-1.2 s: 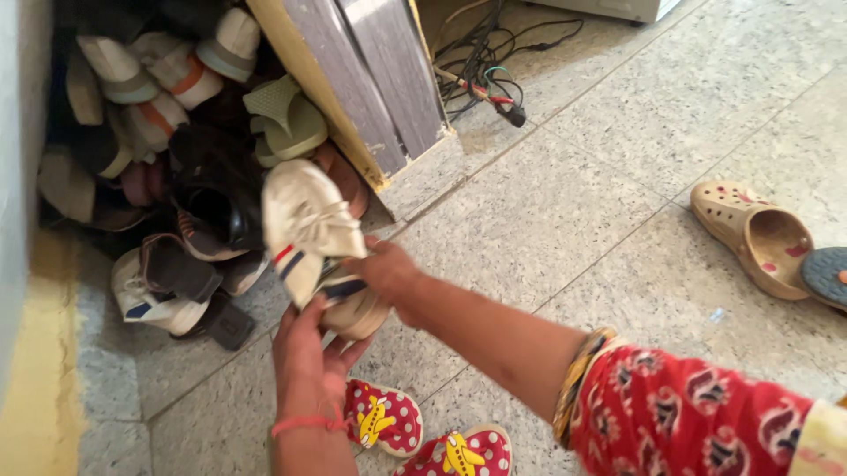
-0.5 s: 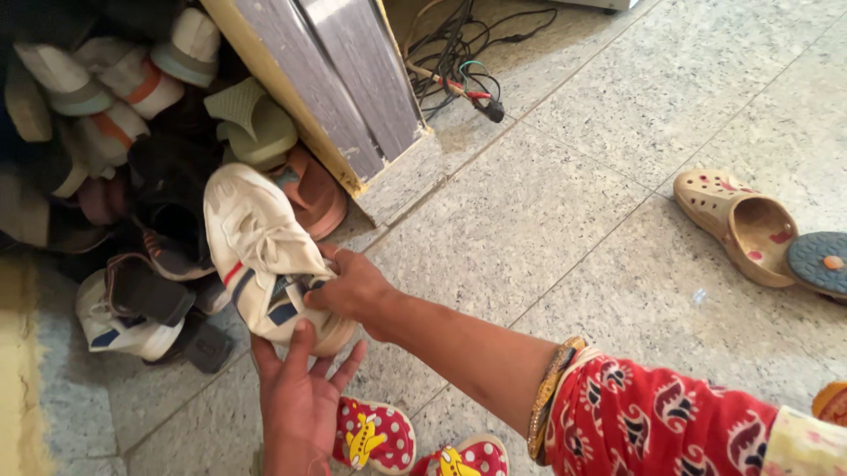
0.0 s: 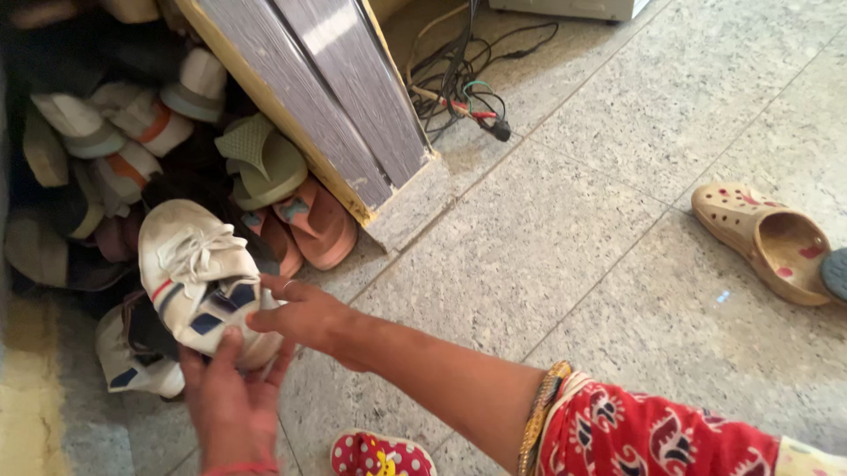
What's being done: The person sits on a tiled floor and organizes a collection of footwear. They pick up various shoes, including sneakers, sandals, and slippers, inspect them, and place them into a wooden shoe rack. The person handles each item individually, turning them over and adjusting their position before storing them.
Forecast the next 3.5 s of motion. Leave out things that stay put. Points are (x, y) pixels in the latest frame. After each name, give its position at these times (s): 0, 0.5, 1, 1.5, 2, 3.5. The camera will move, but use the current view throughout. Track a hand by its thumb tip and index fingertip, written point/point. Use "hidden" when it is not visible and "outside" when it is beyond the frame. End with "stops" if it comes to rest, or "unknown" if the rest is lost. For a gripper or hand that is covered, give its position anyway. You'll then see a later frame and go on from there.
white sneaker with navy and red stripes: (205, 280) (173, 214) (200, 197) (203, 186) (209, 193) (215, 200)
left hand: (234, 333)/(199, 314) (191, 250)/(158, 269) (213, 234)/(194, 223) (297, 247)/(215, 218) (293, 248)/(237, 213) (407, 325)/(382, 300)
right hand: (250, 321)/(262, 284) (250, 248)/(253, 254) (300, 204)/(287, 215) (317, 214)/(298, 213) (330, 241)/(334, 234) (466, 286)/(467, 265)

